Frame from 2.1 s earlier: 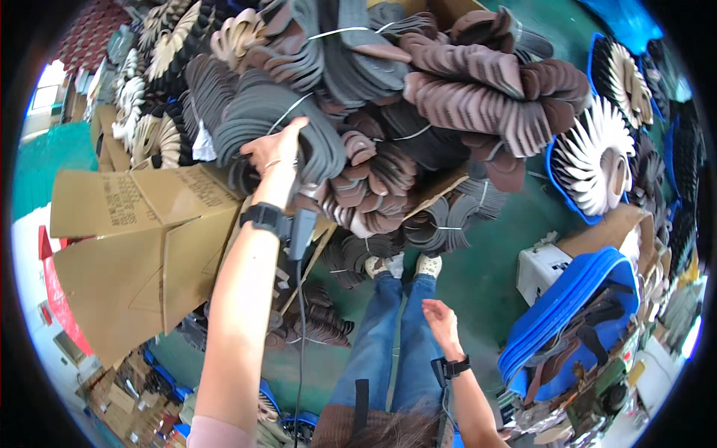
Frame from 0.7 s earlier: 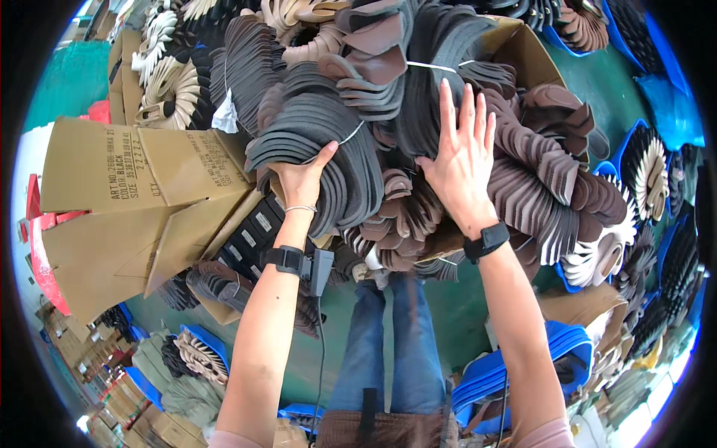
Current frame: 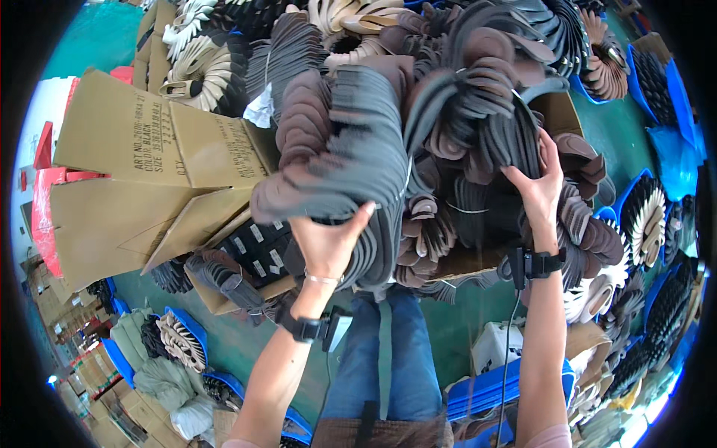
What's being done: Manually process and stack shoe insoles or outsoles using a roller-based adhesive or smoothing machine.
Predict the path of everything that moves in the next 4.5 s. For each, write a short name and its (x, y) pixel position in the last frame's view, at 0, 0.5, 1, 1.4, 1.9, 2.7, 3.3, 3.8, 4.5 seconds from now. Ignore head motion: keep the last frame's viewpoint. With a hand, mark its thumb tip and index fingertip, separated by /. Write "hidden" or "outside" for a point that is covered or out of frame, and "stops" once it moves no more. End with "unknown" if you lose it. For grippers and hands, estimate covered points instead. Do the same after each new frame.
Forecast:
tied bundle of grey-brown insoles: (336, 162) (287, 213) (232, 248) (211, 263) (215, 280) (220, 285) (227, 280) (230, 282) hidden
tied bundle of grey-brown insoles: (476, 95) (476, 90) (256, 209) (292, 213) (325, 202) (261, 205) stops
tied bundle of brown and dark grey insoles: (423, 237) (423, 237) (423, 237) (423, 237) (423, 237) (423, 237) (423, 237) (404, 217) (389, 373)
left hand: (371, 204)/(323, 175) (312, 306)/(288, 272) (225, 319)/(211, 304) (246, 294)/(229, 281) (237, 321)/(217, 307) (239, 295)/(244, 300) (260, 262)/(268, 258) (271, 288)/(257, 283) (421, 389)/(440, 386)
right hand: (510, 166)/(534, 129) (511, 164)/(537, 128) (344, 324)/(335, 261) (314, 308)/(330, 262) (366, 244)/(379, 220) (294, 271)/(321, 246) (345, 274)/(368, 244) (390, 255)/(399, 218) (340, 434)/(373, 425)

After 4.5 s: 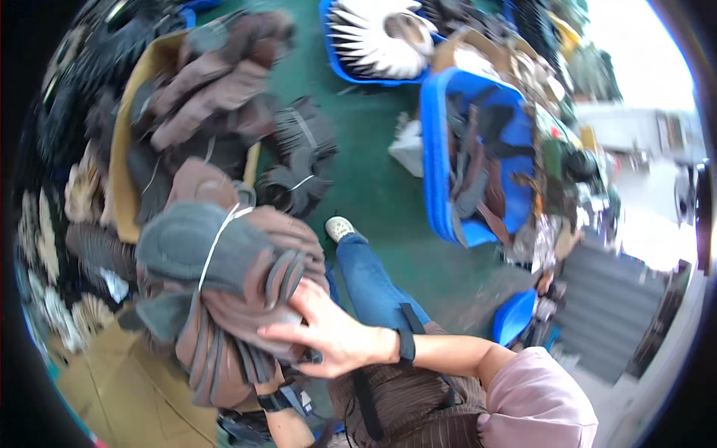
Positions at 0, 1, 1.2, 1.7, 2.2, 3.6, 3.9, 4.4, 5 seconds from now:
tied bundle of brown and dark grey insoles: (230, 280) (500, 258) (499, 260) (462, 321) (425, 402) (457, 417) (461, 425) (543, 398) (605, 336)
blue plastic tub with loose insoles: (479, 157) (479, 157) (479, 157) (468, 164) (490, 179) (379, 369) (378, 376) stops
brown insole: hidden (499, 184) (487, 167) hidden hidden hidden hidden hidden hidden
left hand: (311, 255)/(336, 232) (478, 231)/(478, 227) (477, 232)/(476, 227) (448, 284)/(449, 271) (429, 373)/(428, 359) (467, 404)/(463, 399) (467, 401)/(461, 398) (508, 398)/(508, 395) unknown
right hand: (306, 361)/(266, 324) (509, 205)/(514, 197) (506, 212)/(514, 206) (482, 238)/(481, 240) (501, 243)/(502, 242) (412, 366)/(402, 361) (469, 403)/(443, 399) (534, 373)/(535, 368) (582, 330)/(588, 320)

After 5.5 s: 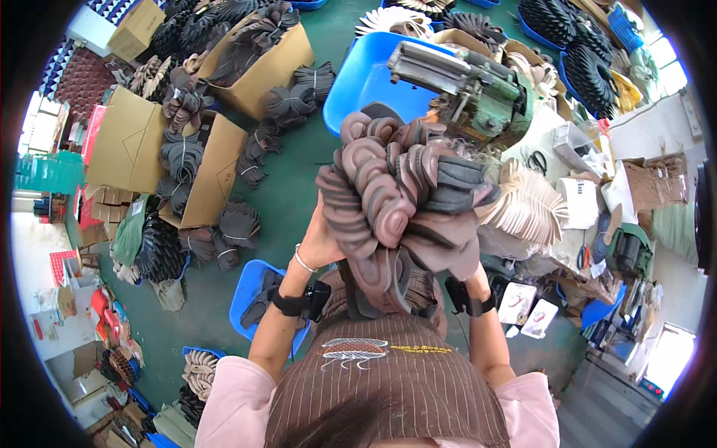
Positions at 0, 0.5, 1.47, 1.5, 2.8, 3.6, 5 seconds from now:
tied bundle of brown and dark grey insoles: (403, 202) (298, 223) (450, 243) (460, 243) (549, 178) (544, 175) (551, 189)
stack of brown insoles: hidden hidden hidden hidden (539, 140) (533, 142) (536, 164)
left hand: (370, 246)/(349, 182) (248, 228)/(244, 188) (397, 222)/(399, 208) (410, 226)/(413, 210) (551, 155)/(531, 144) (543, 160)/(516, 136) (540, 164)/(534, 156)
right hand: (419, 237)/(416, 223) (329, 224)/(327, 205) (485, 261)/(506, 238) (505, 254)/(517, 235) (562, 178)/(582, 170) (550, 173)/(577, 162) (534, 205)/(572, 195)

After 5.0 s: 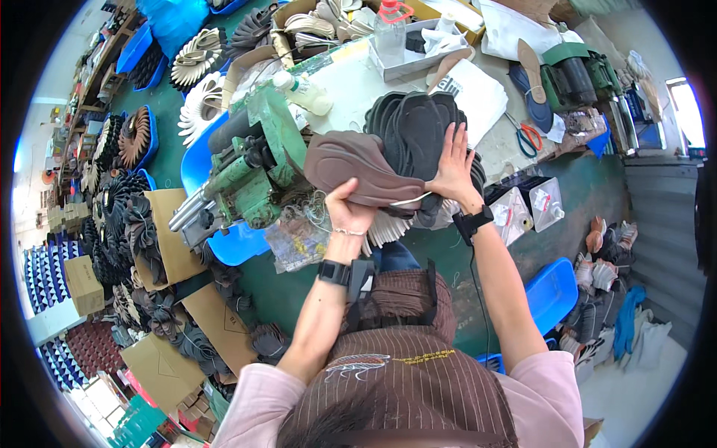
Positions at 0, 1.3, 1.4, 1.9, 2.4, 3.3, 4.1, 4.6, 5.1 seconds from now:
tied bundle of brown and dark grey insoles: (423, 143) (390, 130) stops
stack of brown insoles: (358, 170) (206, 295) (194, 299) (173, 291) (181, 285) (178, 280) (174, 280) (168, 287) (168, 272)
brown insole with dark underside: hidden hidden hidden (190, 266) (164, 245) (164, 245) (164, 245) (164, 245) hidden
brown insole with dark underside: hidden hidden hidden hidden hidden (177, 222) (169, 210) hidden hidden
brown insole with dark underside: hidden hidden hidden hidden hidden hidden (228, 252) (226, 236) hidden
left hand: (355, 177)/(356, 154) (232, 334)/(232, 284) (214, 341)/(211, 289) (171, 317)/(175, 291) (177, 306)/(182, 275) (172, 296)/(182, 266) (164, 291)/(181, 264) (163, 303)/(179, 269) (182, 288)/(181, 265)
right hand: (416, 184)/(454, 123) (254, 330)/(223, 290) (236, 325)/(207, 290) (206, 291)/(203, 280) (175, 283)/(182, 264) (188, 255)/(198, 246) (234, 273)/(234, 248) (220, 237)/(230, 226) (189, 282)/(193, 270)

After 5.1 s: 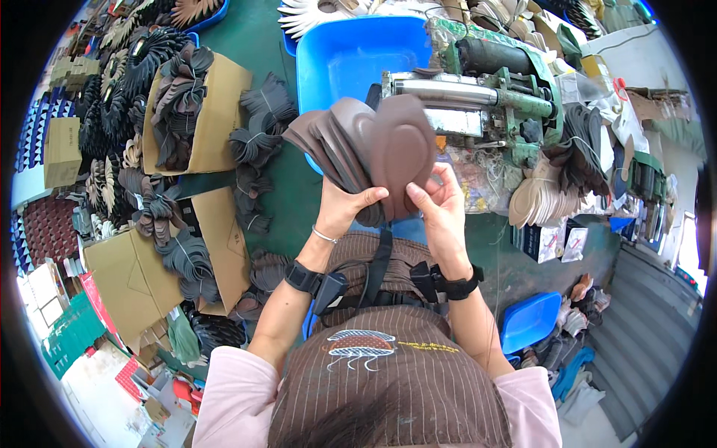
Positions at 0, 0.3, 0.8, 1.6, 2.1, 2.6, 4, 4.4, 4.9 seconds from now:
stack of brown insoles: (338, 151) (359, 163) (357, 189) (285, 257) (303, 287) (296, 204) (381, 163) (368, 150) (372, 148)
brown insole with dark underside: (401, 155) (430, 136) hidden hidden hidden hidden hidden hidden hidden
brown insole with dark underside: hidden hidden hidden (368, 114) (350, 117) (330, 173) hidden hidden hidden
brown insole with dark underside: hidden hidden hidden hidden hidden hidden (449, 136) (437, 74) hidden
brown insole with dark underside: hidden hidden hidden hidden hidden hidden hidden (453, 153) (435, 74)
left hand: (389, 190)/(368, 151) (361, 174)/(370, 152) (353, 194)/(362, 178) (282, 261)/(277, 252) (300, 290)/(295, 284) (294, 229)/(300, 190) (384, 174)/(389, 153) (385, 169)/(379, 145) (364, 147)/(388, 139)
right hand: (409, 186)/(421, 170) (447, 151)/(450, 136) (396, 182)/(386, 185) (383, 149)/(390, 141) (357, 141)/(352, 131) (337, 197)/(330, 186) (455, 146)/(454, 150) (451, 157)/(451, 155) (454, 146)/(450, 145)

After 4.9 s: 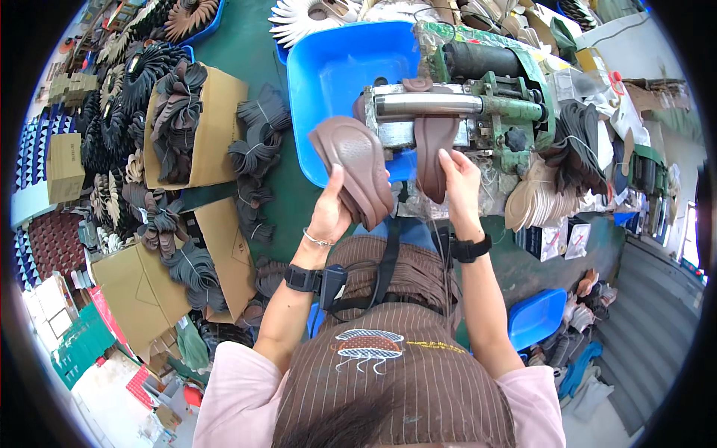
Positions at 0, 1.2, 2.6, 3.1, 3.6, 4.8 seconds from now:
left hand: (345, 168)/(371, 156) (325, 163)/(370, 169) (365, 179)/(365, 160) (392, 191)/(393, 180) (555, 150)/(542, 139) (579, 163)/(567, 141)
right hand: (439, 157)/(435, 156) (439, 151)/(441, 149) (416, 165)/(418, 162) (436, 189)/(431, 185) (584, 159)/(590, 152) (587, 176)/(585, 172)

